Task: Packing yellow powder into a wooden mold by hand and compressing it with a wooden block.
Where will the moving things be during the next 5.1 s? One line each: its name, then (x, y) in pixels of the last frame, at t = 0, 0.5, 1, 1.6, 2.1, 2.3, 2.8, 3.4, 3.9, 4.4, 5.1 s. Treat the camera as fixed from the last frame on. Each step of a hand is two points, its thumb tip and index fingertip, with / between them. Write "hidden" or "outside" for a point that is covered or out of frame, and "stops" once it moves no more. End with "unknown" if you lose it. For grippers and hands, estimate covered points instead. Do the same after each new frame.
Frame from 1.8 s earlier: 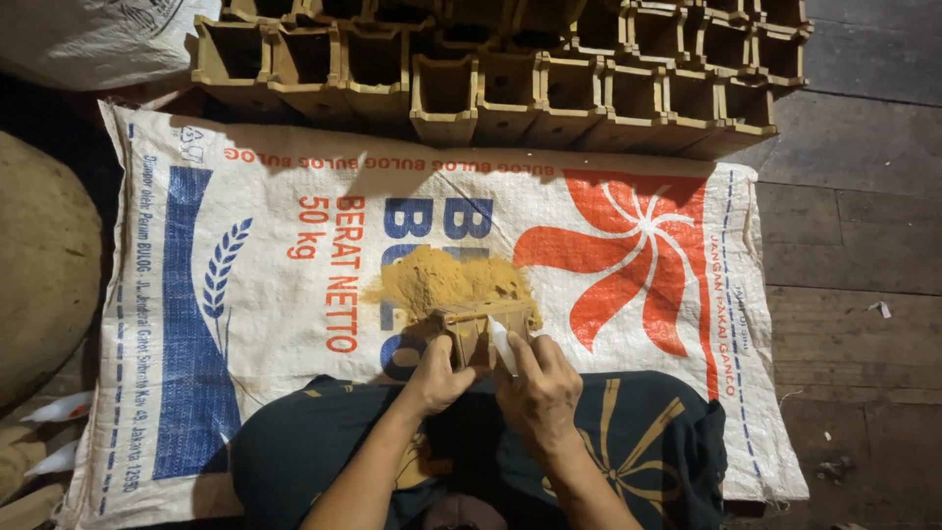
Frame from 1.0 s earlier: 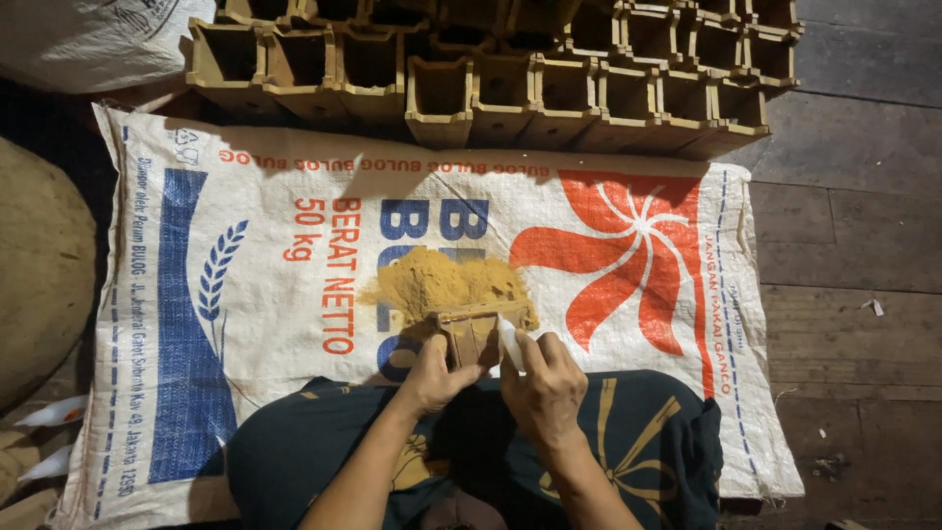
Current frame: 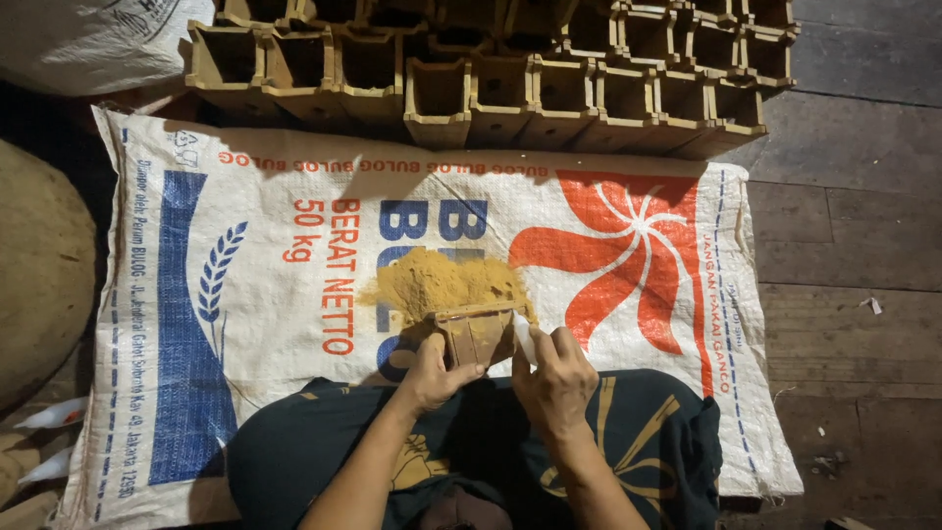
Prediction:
small slotted wooden box: (475, 336) (477, 335) (477, 335) (477, 334) (475, 331) (476, 329) (385, 285) (278, 253) (445, 321) (435, 326) (450, 336)
small white glue bottle: (525, 340) (532, 339) (532, 338) (547, 339) (534, 332) (562, 326) (591, 289) (582, 295) stops
left hand: (480, 369)/(479, 348) (478, 370)/(478, 343) (478, 369)/(477, 343) (475, 369)/(469, 346) (473, 365)/(469, 344) (487, 360)/(445, 360) (400, 321)/(383, 332) (315, 281)/(291, 284) (388, 296)/(425, 291) (421, 327)/(403, 359) (434, 338)/(406, 367)
right hand: (524, 344)/(535, 328) (530, 340)/(539, 327) (527, 338)/(541, 326) (546, 342)/(554, 323) (529, 331)/(543, 321) (547, 323)/(562, 315) (580, 288)/(598, 275) (628, 297)/(673, 269) (490, 331)/(496, 314) (495, 316)/(497, 306) (484, 332)/(493, 314)

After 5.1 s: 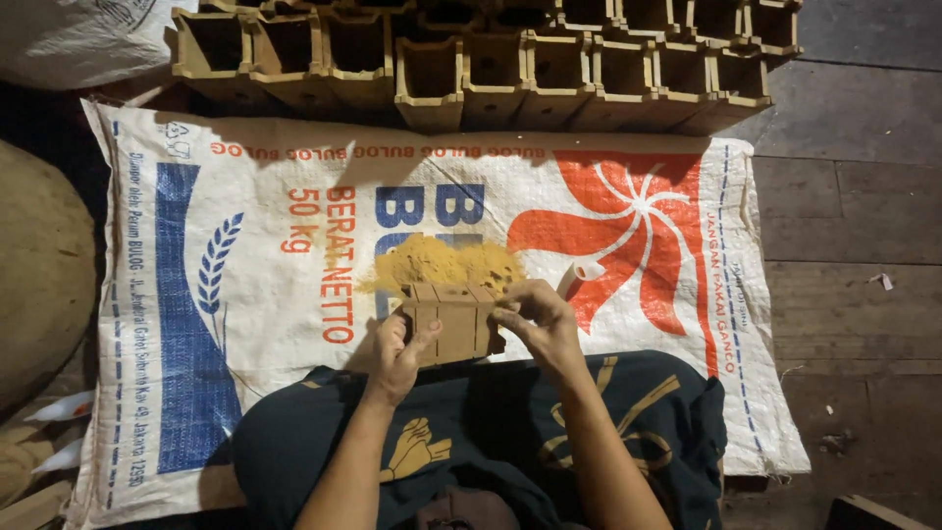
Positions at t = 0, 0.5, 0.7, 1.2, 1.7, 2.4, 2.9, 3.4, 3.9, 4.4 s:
left hand: (434, 323)/(407, 353) (433, 327)/(433, 326) (444, 326)/(441, 323) (428, 329)/(414, 346) (446, 328)/(442, 326) (445, 320)/(420, 349) (446, 316)/(428, 348) (439, 313)/(427, 338) (473, 330)/(449, 335) (475, 321)/(444, 325)
right hand: (485, 316)/(494, 297) (495, 308)/(503, 297) (487, 315)/(502, 298) (495, 307)/(501, 298) (473, 327)/(500, 304) (513, 299)/(523, 297) (468, 319)/(476, 289) (501, 309)/(501, 300) (533, 286)/(536, 293) (456, 324)/(462, 285)

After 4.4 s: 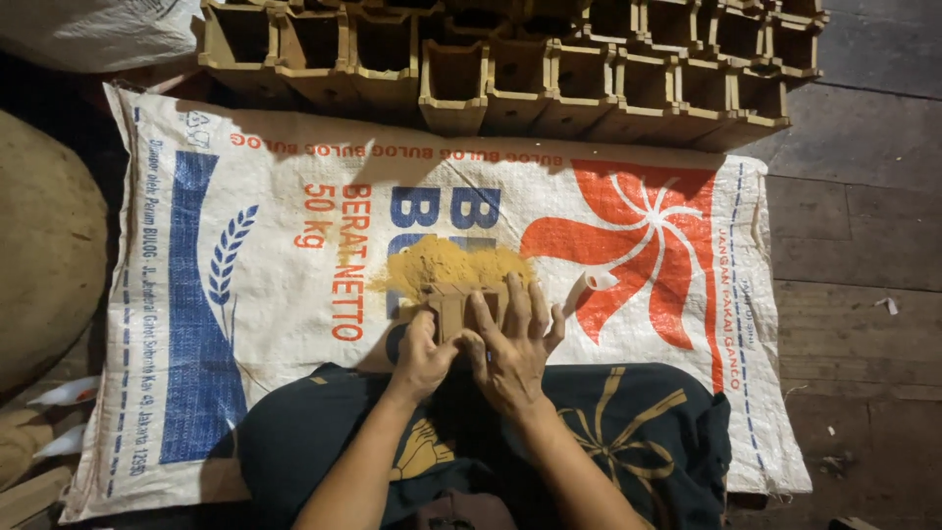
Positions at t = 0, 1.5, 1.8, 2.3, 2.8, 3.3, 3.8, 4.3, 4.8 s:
left hand: (481, 327)/(449, 329) (471, 331)/(435, 342) (453, 326)/(423, 339) (471, 325)/(438, 339) (467, 338)/(442, 333) (461, 337)/(444, 325) (461, 333)/(435, 326) (482, 338)/(446, 331) (491, 340)/(462, 326)
right hand: (465, 328)/(472, 290) (524, 297)/(531, 279) (523, 298)/(529, 278) (537, 293)/(540, 297) (467, 335)/(468, 297) (451, 342)/(453, 299) (458, 338)/(457, 306) (510, 318)/(516, 318) (507, 298)/(507, 296)

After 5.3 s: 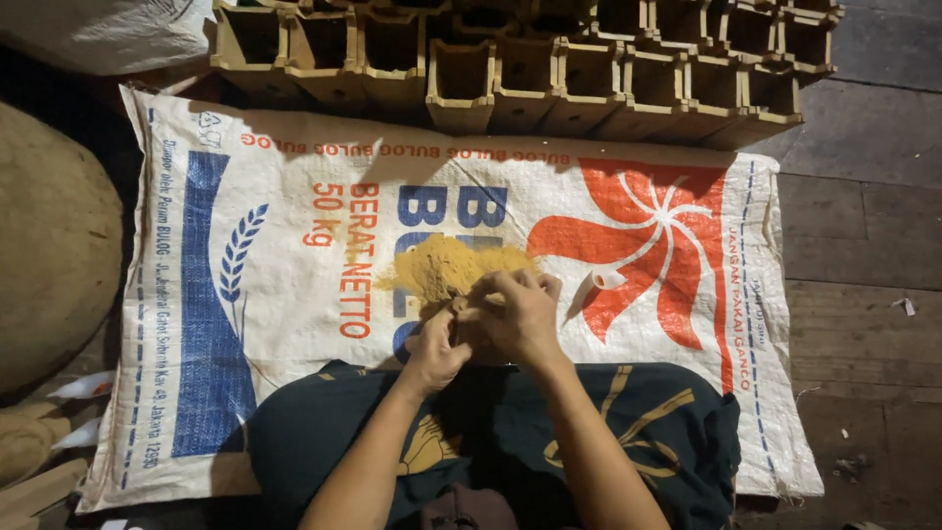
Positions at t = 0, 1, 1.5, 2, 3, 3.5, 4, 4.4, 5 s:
left hand: (465, 348)/(480, 302) (490, 336)/(470, 317) (488, 347)/(486, 309) (459, 354)/(460, 322) (467, 343)/(450, 336) (486, 344)/(470, 325) (490, 352)/(459, 322) (491, 352)/(457, 318) (485, 357)/(464, 331)
right hand: (474, 311)/(473, 297) (548, 291)/(546, 287) (473, 309)/(480, 295) (472, 299)/(471, 295) (509, 297)/(515, 286) (491, 313)/(506, 284) (496, 303)/(501, 290) (496, 300)/(505, 281) (490, 300)/(506, 283)

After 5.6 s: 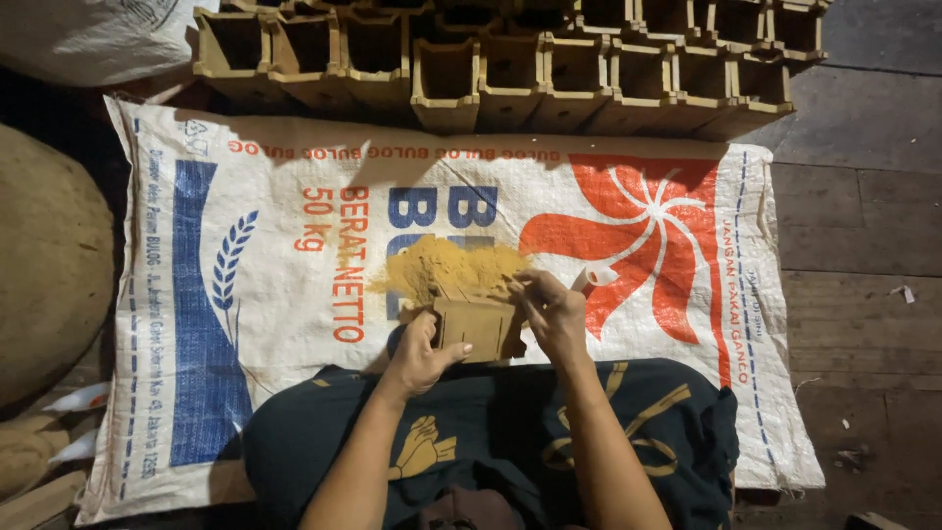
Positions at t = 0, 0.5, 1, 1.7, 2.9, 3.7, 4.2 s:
left hand: (484, 352)/(449, 319) (459, 340)/(425, 320) (466, 341)/(433, 322) (465, 344)/(430, 330) (482, 352)/(472, 306) (486, 345)/(458, 311) (472, 349)/(472, 306)
right hand: (512, 289)/(514, 277) (515, 312)/(520, 305) (513, 308)/(519, 300) (505, 305)/(515, 284) (471, 295)/(478, 297) (498, 299)/(502, 296) (467, 277)/(469, 276)

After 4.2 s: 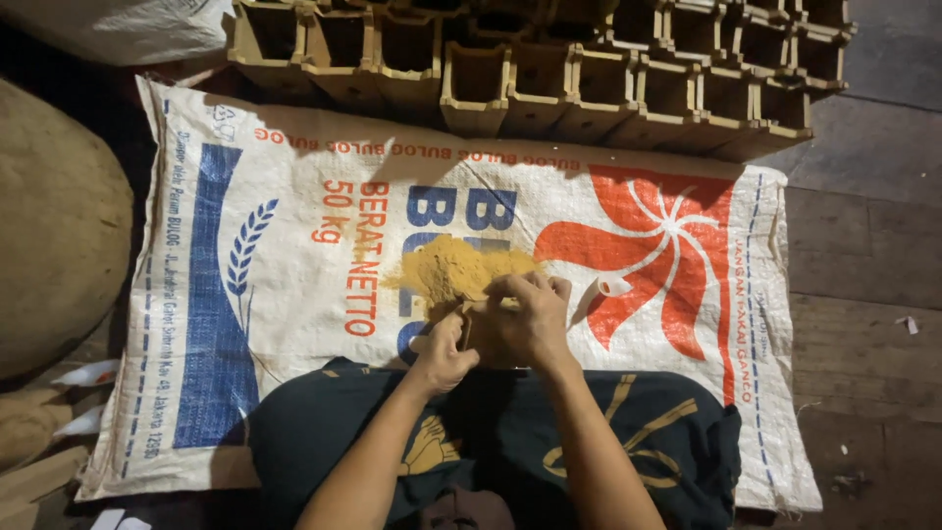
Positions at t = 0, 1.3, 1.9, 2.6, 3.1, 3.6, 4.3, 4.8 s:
small slotted wooden box: (495, 331) (493, 330) (494, 329) (494, 330) (485, 320) stops
small white glue bottle: (603, 291) (603, 291) (603, 291) (603, 291) (603, 291) (621, 297) (467, 334) (467, 333)
left hand: (484, 359)/(486, 317) (494, 353)/(481, 322) (483, 352)/(462, 325) (488, 354)/(482, 320) (497, 339)/(455, 313) (498, 343)/(458, 315) (465, 339)/(461, 319) (472, 341)/(451, 316)
right hand: (484, 287)/(486, 286) (497, 306)/(507, 297) (533, 318)/(539, 304) (481, 317)/(488, 303) (607, 327)/(646, 315) (611, 286)/(625, 285) (474, 342)/(485, 320) (473, 343)/(482, 317)

